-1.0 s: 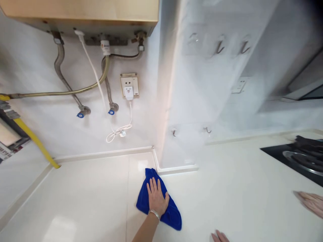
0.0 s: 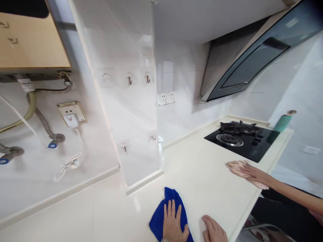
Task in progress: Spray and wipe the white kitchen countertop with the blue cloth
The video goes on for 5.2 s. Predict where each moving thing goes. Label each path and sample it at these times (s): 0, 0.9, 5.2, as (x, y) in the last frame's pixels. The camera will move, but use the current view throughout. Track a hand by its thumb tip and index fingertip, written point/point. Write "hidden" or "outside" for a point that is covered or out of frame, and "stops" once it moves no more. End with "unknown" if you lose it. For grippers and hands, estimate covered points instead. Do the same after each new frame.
blue cleaning cloth: (171, 218) (170, 186) outside
left hand: (185, 228)/(181, 205) (178, 182)/(176, 173) outside

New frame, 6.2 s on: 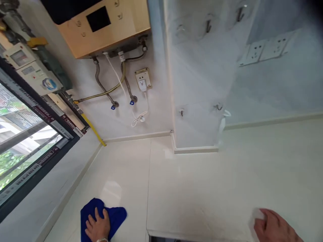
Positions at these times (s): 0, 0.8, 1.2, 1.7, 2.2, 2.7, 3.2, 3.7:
blue cleaning cloth: (100, 221) (135, 228) (158, 219) (208, 215) (232, 217) (166, 188) (133, 180) (123, 181)
left hand: (102, 209)/(95, 210) (140, 215)/(132, 206) (164, 208)/(156, 196) (224, 220)/(215, 198) (256, 237)/(250, 210) (172, 184)/(174, 174) (138, 174)/(136, 167) (128, 173)/(123, 169)

